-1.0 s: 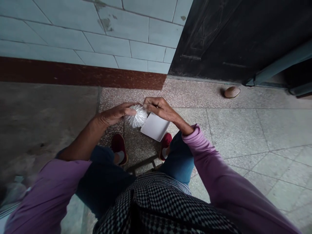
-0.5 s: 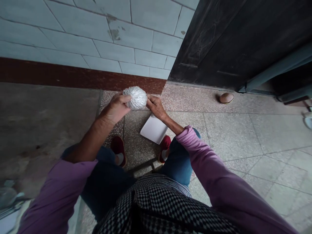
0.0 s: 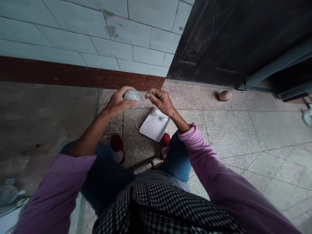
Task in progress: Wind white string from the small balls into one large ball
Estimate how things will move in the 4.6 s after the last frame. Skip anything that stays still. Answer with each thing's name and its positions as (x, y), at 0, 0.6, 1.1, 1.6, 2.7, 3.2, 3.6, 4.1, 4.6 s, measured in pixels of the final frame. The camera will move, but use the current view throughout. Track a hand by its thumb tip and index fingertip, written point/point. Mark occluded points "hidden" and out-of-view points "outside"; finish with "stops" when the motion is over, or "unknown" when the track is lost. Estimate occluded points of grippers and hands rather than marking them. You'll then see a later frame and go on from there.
large ball of white string: (133, 98) (138, 96) (132, 96) (144, 107) (141, 105) (135, 93) (127, 86) (142, 102) (137, 92)
left hand: (139, 102)/(135, 92) (138, 94)/(141, 91) (142, 99)/(132, 89) (147, 108)/(148, 103) (148, 104)/(143, 100) (135, 94)/(137, 87) (137, 93)/(123, 80) (146, 102)/(145, 98) (138, 95)/(135, 86)
right hand: (137, 91)/(146, 101) (140, 91)/(147, 99) (131, 102)/(142, 110) (138, 89)/(152, 99) (142, 88)/(153, 99) (136, 88)/(146, 100) (129, 109)/(137, 115) (142, 86)/(153, 98) (136, 89)/(144, 99)

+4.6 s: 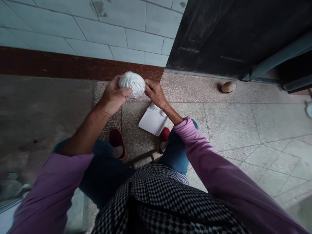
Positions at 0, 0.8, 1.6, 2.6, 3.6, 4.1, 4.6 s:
large ball of white string: (132, 85) (138, 102) (131, 89) (119, 76) (136, 96) (133, 90) (132, 89)
left hand: (133, 89)/(130, 78) (144, 99)/(137, 103) (139, 94)/(130, 85) (118, 71)/(123, 75) (131, 86)/(140, 91) (124, 71)/(136, 84) (136, 91)/(131, 81)
right hand: (132, 82)/(141, 93) (137, 82)/(152, 94) unknown

